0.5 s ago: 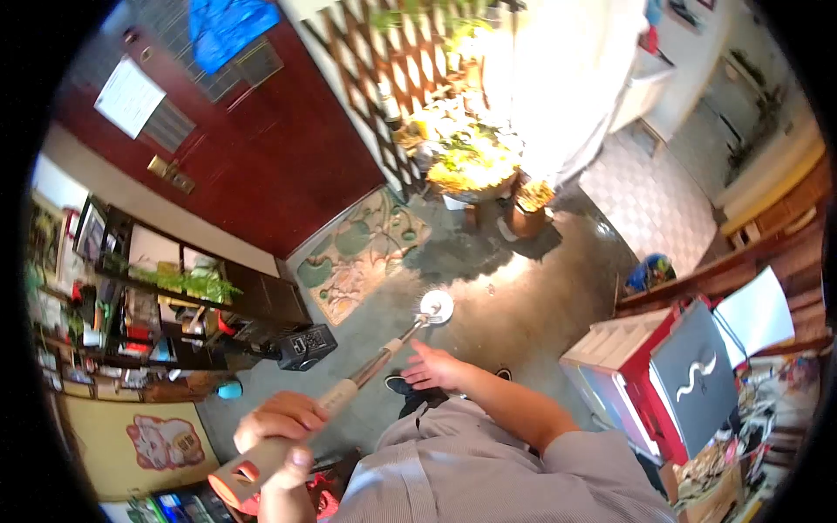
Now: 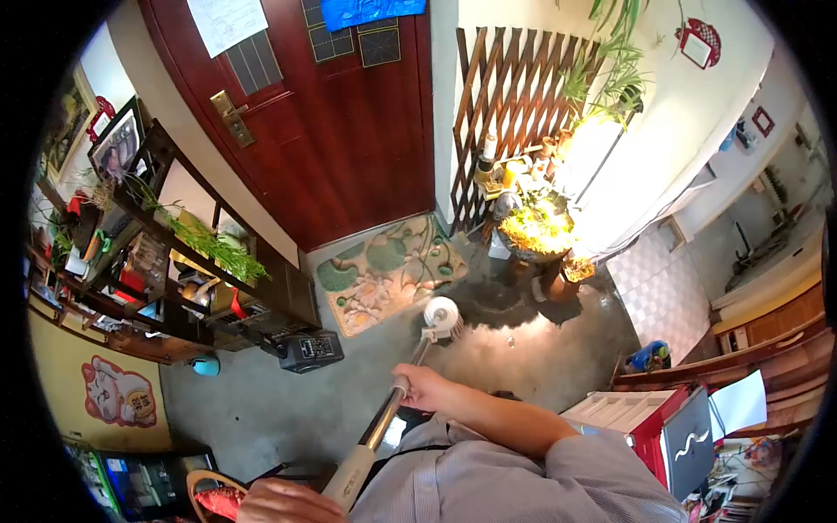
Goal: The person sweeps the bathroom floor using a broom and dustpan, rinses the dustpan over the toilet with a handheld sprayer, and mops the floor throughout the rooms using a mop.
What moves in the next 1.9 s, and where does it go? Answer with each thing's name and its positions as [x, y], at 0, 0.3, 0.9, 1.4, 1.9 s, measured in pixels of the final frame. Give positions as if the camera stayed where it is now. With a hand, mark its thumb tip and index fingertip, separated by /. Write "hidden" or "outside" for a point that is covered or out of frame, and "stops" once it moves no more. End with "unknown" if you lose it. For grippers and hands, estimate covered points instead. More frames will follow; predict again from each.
long-handled mop with round white head: [391, 404] [381, 324] [398, 273] [370, 291] [349, 264]
left hand: outside [308, 444]/[293, 425] [331, 274]/[331, 285] [276, 301]/[279, 308] [330, 324]/[317, 314]
right hand: [394, 369]/[396, 374] [392, 304]/[392, 310] [410, 278]/[410, 285] [384, 301]/[385, 308] [351, 260]/[350, 267]

